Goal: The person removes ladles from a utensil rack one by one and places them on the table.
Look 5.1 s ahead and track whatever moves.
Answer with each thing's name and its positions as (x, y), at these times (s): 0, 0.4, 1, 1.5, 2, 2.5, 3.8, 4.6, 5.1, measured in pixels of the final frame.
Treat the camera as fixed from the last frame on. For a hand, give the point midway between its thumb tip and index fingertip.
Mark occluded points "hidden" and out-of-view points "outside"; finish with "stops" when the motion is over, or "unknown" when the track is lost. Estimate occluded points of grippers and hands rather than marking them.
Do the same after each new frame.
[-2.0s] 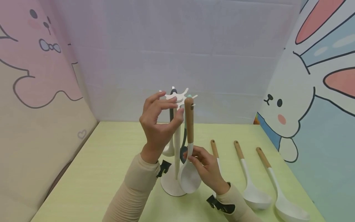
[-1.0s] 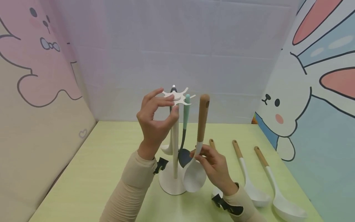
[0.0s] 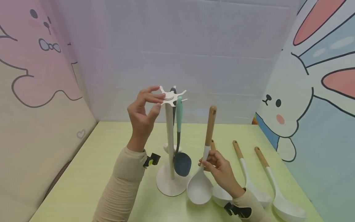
white ladle with wooden handle: (206, 152) (205, 156) (203, 159) (199, 161) (198, 165) (197, 165) (196, 169) (196, 170) (198, 171)
dark ladle with mint handle: (179, 136) (176, 138) (172, 140) (170, 142) stops
white ladle with dark gray handle: (174, 122) (172, 124) (176, 122) (175, 128) stops
left hand: (158, 102) (154, 102) (149, 100) stops
right hand: (202, 158) (201, 162) (200, 162) (197, 163) (197, 166) (196, 166) (194, 168) (195, 166) (194, 125)

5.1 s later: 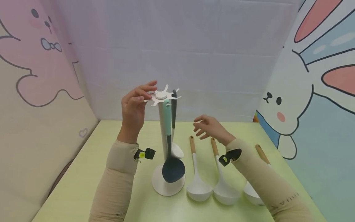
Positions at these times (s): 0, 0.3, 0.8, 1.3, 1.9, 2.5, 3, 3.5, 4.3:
dark ladle with mint handle: (169, 141) (169, 141) (169, 141) (172, 141) (170, 142) (165, 142) (164, 143) (152, 146) hidden
white utensil rack: (164, 141) (164, 141) (164, 141) (164, 141) (168, 135) (162, 133) (164, 137) (167, 140) hidden
left hand: (145, 98) (142, 96) (164, 123) (172, 139) (171, 145) (167, 144) (165, 145) (154, 147) unknown
right hand: (193, 123) (190, 100) (177, 86) (174, 90) (172, 92) stops

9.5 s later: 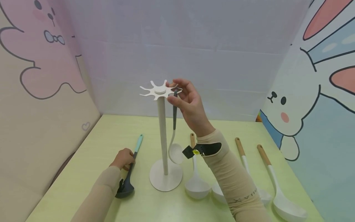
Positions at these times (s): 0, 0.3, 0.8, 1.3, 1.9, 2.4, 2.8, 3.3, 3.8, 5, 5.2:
white ladle with dark gray handle: (175, 129) (175, 130) (173, 131) (173, 131) (172, 131) (172, 131) (172, 131) (173, 131) (173, 133) (167, 134) (166, 135)
left hand: (132, 160) (131, 160) (132, 160) (131, 161) (137, 148) (142, 127) (159, 126) (170, 125) (173, 129) (169, 133) (167, 133)
right hand: (171, 90) (170, 91) (167, 92) (170, 90) (170, 82) (167, 84) (169, 87) (171, 90) (171, 90) (168, 94) (169, 94)

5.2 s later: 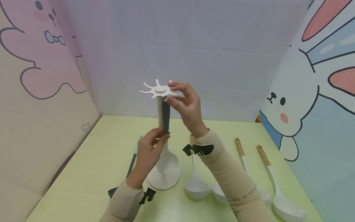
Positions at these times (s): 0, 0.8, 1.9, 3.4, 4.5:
white ladle with dark gray handle: (166, 134) (165, 137) (148, 139) (106, 135) (103, 149)
left hand: (167, 133) (166, 135) (150, 139) (107, 128) (105, 141)

